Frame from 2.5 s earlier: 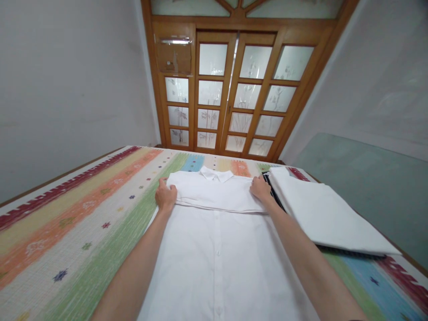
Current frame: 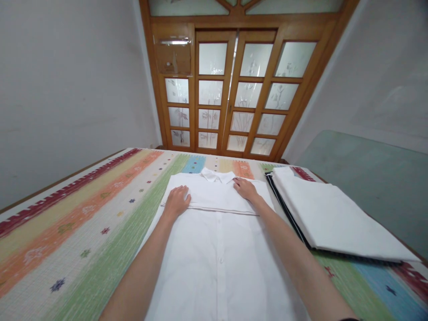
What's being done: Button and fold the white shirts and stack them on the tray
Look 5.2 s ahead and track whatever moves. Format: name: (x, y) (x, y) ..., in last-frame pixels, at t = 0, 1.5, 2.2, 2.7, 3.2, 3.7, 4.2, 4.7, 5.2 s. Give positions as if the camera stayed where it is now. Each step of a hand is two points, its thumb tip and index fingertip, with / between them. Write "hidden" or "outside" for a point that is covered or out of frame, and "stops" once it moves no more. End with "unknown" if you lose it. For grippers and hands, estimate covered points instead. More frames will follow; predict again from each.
white button-up shirt: (219, 241) (219, 244) (218, 246) (219, 247) (220, 248) (220, 249) (219, 248) (221, 261) (222, 272)
left hand: (188, 195)/(190, 190) (187, 195)/(188, 190) (183, 194)/(183, 193) (183, 194)/(183, 194) (183, 195)/(183, 193) (183, 194)/(181, 195) (184, 196)/(183, 196) (175, 245)/(180, 223) (150, 289)/(155, 246)
right hand: (235, 184)/(232, 181) (249, 208)/(254, 198) (275, 212)/(270, 211) (274, 213)/(269, 213) (272, 217)/(268, 213) (277, 225)/(275, 227) (259, 215)/(267, 209) (271, 254)/(264, 231) (292, 299)/(282, 259)

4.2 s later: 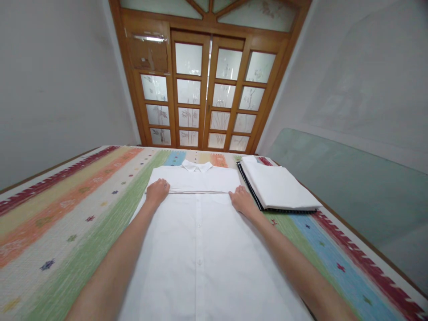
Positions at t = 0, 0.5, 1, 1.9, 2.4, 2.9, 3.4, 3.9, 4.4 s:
white button-up shirt: (199, 223) (199, 230) (199, 234) (199, 236) (199, 235) (200, 237) stops
left hand: (167, 184)/(166, 185) (160, 222)/(164, 206) (140, 254)/(142, 225) (139, 224)/(141, 213) (135, 225)/(139, 216) (135, 229)/(134, 225) (131, 225)/(127, 229) (140, 221)/(133, 223) (127, 237)/(118, 229)
right hand: (230, 193)/(236, 188) (237, 218)/(233, 204) (249, 242)/(245, 220) unknown

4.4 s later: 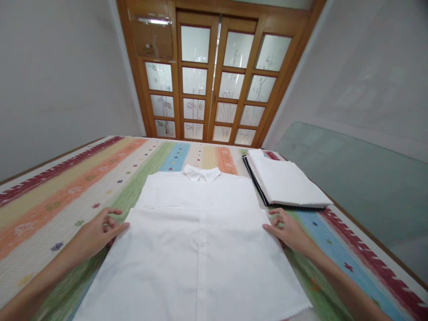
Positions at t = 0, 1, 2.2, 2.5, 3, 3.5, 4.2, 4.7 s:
white button-up shirt: (202, 232) (202, 217) (202, 217) (203, 219) (202, 220) (202, 215) (200, 203) (200, 203)
left hand: (130, 225)/(123, 217) (135, 205)/(131, 201) (136, 220)/(128, 228) (136, 227)/(126, 233) (132, 235)/(117, 243) (126, 216)/(121, 222) (137, 199)/(134, 186) (126, 212)/(128, 211)
right hand: (264, 225)/(268, 216) (262, 204)/(265, 200) (266, 217)/(267, 213) (267, 223)/(270, 218) (267, 225)/(272, 225) (272, 208)/(276, 213) (259, 193)/(259, 189) (269, 207)/(266, 198)

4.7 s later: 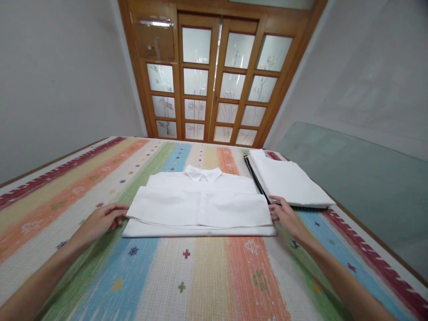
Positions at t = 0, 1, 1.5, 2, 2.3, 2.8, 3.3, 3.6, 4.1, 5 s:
left hand: (128, 211)/(130, 210) (129, 241)/(120, 247) (130, 214)/(128, 204) (139, 196)/(140, 184) (144, 185)/(146, 181) (145, 197)/(141, 192) (142, 208)/(139, 201) (144, 210)/(141, 200) (144, 210)/(140, 202) (201, 195)/(200, 181)
right hand: (271, 207)/(267, 198) (270, 236)/(270, 221) (270, 212)/(271, 208) (267, 203)/(265, 191) (262, 185)/(259, 184) (252, 205)/(251, 194) (263, 215)/(265, 209) (266, 220)/(265, 211) (268, 225)/(265, 219) (200, 194)/(199, 183)

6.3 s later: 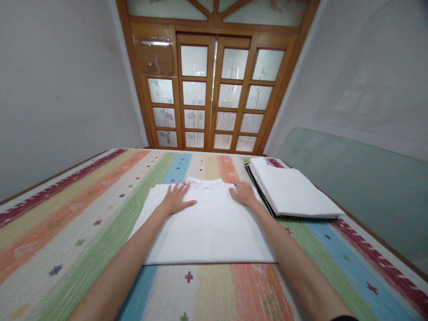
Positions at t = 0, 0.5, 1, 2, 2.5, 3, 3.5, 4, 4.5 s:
left hand: (196, 202)/(189, 184) (192, 197)/(190, 189) (190, 196)/(191, 197) (192, 246)/(194, 226) (216, 278)/(225, 249) (187, 261)/(192, 242) (173, 208)/(174, 206) (174, 202)/(168, 188) (172, 205)/(173, 195)
right hand: (231, 189)/(234, 187) (231, 180)/(234, 184) (227, 188)/(227, 186) (227, 228)/(225, 214) (201, 188)/(202, 182) (215, 188)/(216, 179) (236, 200)/(241, 186) (233, 199)/(239, 187) (232, 206)/(228, 194)

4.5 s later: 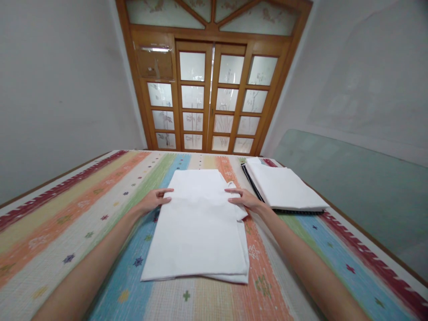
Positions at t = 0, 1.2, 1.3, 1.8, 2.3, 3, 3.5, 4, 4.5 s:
white button-up shirt: (200, 215) (199, 222) (200, 223) (201, 226) (203, 227) (202, 229) (202, 229) (203, 231) (203, 233)
left hand: (174, 200)/(174, 192) (168, 190)/(166, 188) (168, 190)/(167, 188) (163, 190)/(161, 191) (168, 180)/(164, 181) (187, 243)/(192, 220) (186, 265)/(198, 241) (180, 268)/(198, 244) (200, 275)/(210, 242)
right hand: (228, 201)/(225, 191) (236, 197)/(234, 185) (236, 195)/(234, 186) (246, 193)/(243, 192) (243, 182)/(244, 186) (217, 231)/(213, 212) (218, 258)/(207, 249) (217, 271)/(205, 256) (208, 239)/(204, 222)

